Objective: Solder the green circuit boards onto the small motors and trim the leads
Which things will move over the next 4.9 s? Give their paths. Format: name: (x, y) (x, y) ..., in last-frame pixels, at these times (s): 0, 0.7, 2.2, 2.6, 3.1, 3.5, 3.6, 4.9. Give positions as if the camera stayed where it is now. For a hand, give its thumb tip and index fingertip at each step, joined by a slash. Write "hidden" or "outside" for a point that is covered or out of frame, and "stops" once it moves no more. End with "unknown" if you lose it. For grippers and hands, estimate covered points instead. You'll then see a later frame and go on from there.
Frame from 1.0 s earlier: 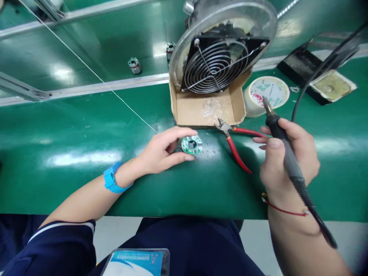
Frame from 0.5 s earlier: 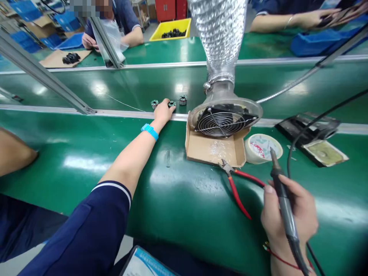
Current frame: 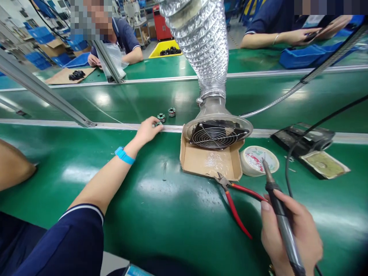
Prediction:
soldering iron: (280, 215) (286, 219) (228, 222) (216, 206) (218, 205) (267, 239) (264, 235) hidden
small motor with green circuit board: (162, 118) (164, 118) (201, 218) (198, 199) (206, 196) (207, 196) stops
small motor with green circuit board: (157, 124) (174, 138) stops
thin solder wire: (106, 113) (106, 113) (106, 113) (106, 113) (137, 139) (154, 133) (154, 135) (158, 150)
left hand: (162, 126)/(159, 122) (166, 124)/(165, 115) (205, 234)/(208, 214) (195, 204)/(198, 195) (183, 187)/(189, 186) (189, 194)/(200, 193) (190, 194)/(200, 193) (202, 200)/(212, 189)
right hand: (260, 202)/(269, 192) (264, 202)/(273, 191) (206, 210)/(205, 192) (196, 205)/(208, 183) (209, 206)/(205, 187) (254, 227)/(249, 218) (257, 226)/(249, 217) unknown

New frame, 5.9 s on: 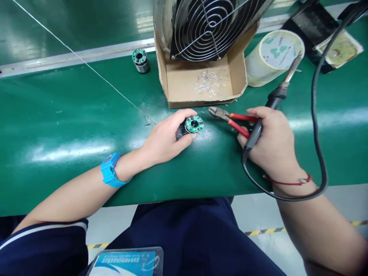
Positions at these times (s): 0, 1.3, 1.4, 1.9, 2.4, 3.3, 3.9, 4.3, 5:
soldering iron: (269, 107) (271, 98) (265, 104) (300, 104) (288, 105) (252, 133) (237, 135) (246, 135) (235, 130)
red-handled cutters: (235, 121) (234, 107) (232, 108) (238, 111) stops
small motor with green circuit board: (193, 126) (194, 125) (193, 125) (108, 16) (85, 23) hidden hidden hidden hidden
small motor with green circuit board: (141, 61) (141, 61) (141, 61) (141, 61) (138, 61) (203, 146) (200, 148) (201, 148) (197, 138)
left hand: (190, 134)/(197, 118) (192, 137)/(198, 116) (191, 137)/(199, 115) (117, 30)/(108, 17) (140, 68)/(133, 54) (200, 160)/(211, 136) (200, 161)/(207, 138) (199, 163)/(207, 138) (196, 151)/(201, 132)
right hand: (234, 136)/(241, 113) (228, 123)/(249, 99) (225, 123)/(245, 99) (283, 98)/(296, 72) (260, 104)/(279, 80) (211, 136)/(212, 99) (206, 135)/(204, 110) (208, 137)/(211, 104) (196, 141)/(210, 101)

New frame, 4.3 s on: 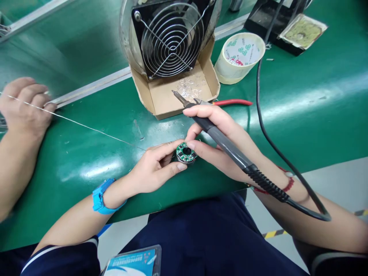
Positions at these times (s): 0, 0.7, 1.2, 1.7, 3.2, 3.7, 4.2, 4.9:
soldering iron: (217, 136) (208, 133) (216, 145) (236, 161) hidden (245, 109) (232, 131) (234, 110)
red-handled cutters: (219, 105) (219, 105) (219, 105) (219, 105) (219, 105) (214, 117) (200, 146) (202, 116)
small motor with green circuit board: (185, 153) (182, 145) (177, 140) (177, 140) (178, 139) (177, 140) (178, 144) (145, 117)
thin solder wire: (86, 126) (86, 126) (75, 107) (94, 97) (93, 114) (82, 124) stops
left hand: (187, 167)/(192, 143) (185, 156)/(186, 138) (159, 145)/(165, 134) (161, 143)/(169, 131) (176, 147)/(180, 128) (178, 149)/(181, 132) (185, 154)/(178, 138) (157, 124)/(146, 104)
right hand: (189, 142)/(182, 116) (180, 148)/(181, 113) (195, 142)/(186, 119) (212, 157)/(210, 146) unknown

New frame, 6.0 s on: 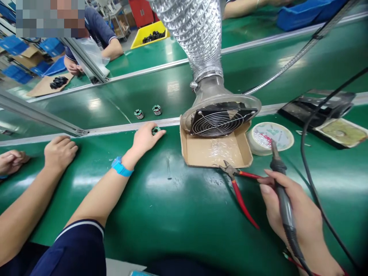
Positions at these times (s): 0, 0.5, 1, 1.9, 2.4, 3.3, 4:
soldering iron: (282, 193) (287, 195) (293, 223) (246, 215) (245, 218) (241, 215) (205, 213)
small motor with green circuit board: (139, 114) (152, 117) (181, 183) (214, 223) (215, 222) (213, 218) (210, 193)
small motor with green circuit board: (155, 131) (177, 138) stops
thin solder wire: (120, 110) (120, 110) (120, 110) (120, 110) (120, 110) (120, 110) (128, 154)
left hand: (161, 131)/(158, 129) (156, 121)/(152, 109) (183, 190)/(184, 174) (219, 240)/(221, 217) (218, 240)/(222, 212) (217, 236)/(218, 208) (180, 186)/(195, 171)
right hand: (260, 186)/(261, 172) (265, 186)/(264, 172) (257, 207)/(263, 195) (218, 209)/(213, 191) (220, 211)/(219, 194) (219, 210)/(216, 195) (194, 210)/(189, 203)

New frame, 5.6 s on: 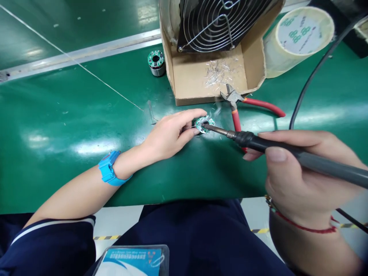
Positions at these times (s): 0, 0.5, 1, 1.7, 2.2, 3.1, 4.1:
soldering iron: (282, 151) (280, 146) (307, 112) (265, 129) (272, 134) (299, 101) (285, 149)
red-handled cutters: (243, 109) (243, 109) (243, 109) (232, 140) (238, 137) (243, 107) (243, 107)
small motor with green circuit board: (203, 125) (204, 125) (203, 125) (199, 130) (200, 132) (99, 21) hidden
small motor with green circuit board: (156, 63) (156, 63) (156, 63) (156, 63) (156, 63) (156, 63) (209, 146)
left hand: (193, 130)/(206, 116) (194, 132)/(204, 116) (195, 137)/(205, 106) (201, 143)/(199, 125) (201, 141)/(201, 125) (111, 28)/(91, 1) (207, 161)/(218, 138)
right hand: (258, 145)/(259, 133) (271, 143)/(264, 132) (281, 117)/(304, 76) (238, 150)/(239, 132) (243, 144)/(249, 130) (275, 103)/(297, 71) (240, 140)/(248, 103)

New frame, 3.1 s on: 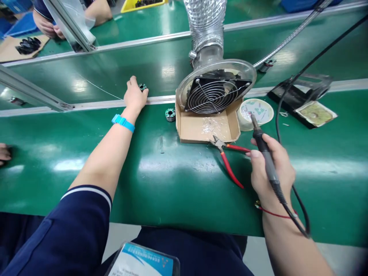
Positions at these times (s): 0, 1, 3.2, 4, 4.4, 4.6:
soldering iron: (265, 153) (243, 183) (244, 190) (252, 163) (254, 155) (248, 174)
red-handled cutters: (228, 155) (228, 155) (228, 155) (228, 155) (232, 156) (229, 177)
small motor with green circuit board: (170, 115) (201, 176) (197, 167) stops
thin solder wire: (105, 90) (105, 90) (143, 118) (142, 127) stops
left hand: (148, 91)/(141, 80) (199, 187)/(209, 171) (186, 167)/(197, 163) (194, 174)/(201, 158) (192, 175)/(202, 163) (198, 179)/(197, 164)
right hand: (249, 152)/(261, 135) (220, 174)/(220, 153) (238, 186)/(231, 177) unknown

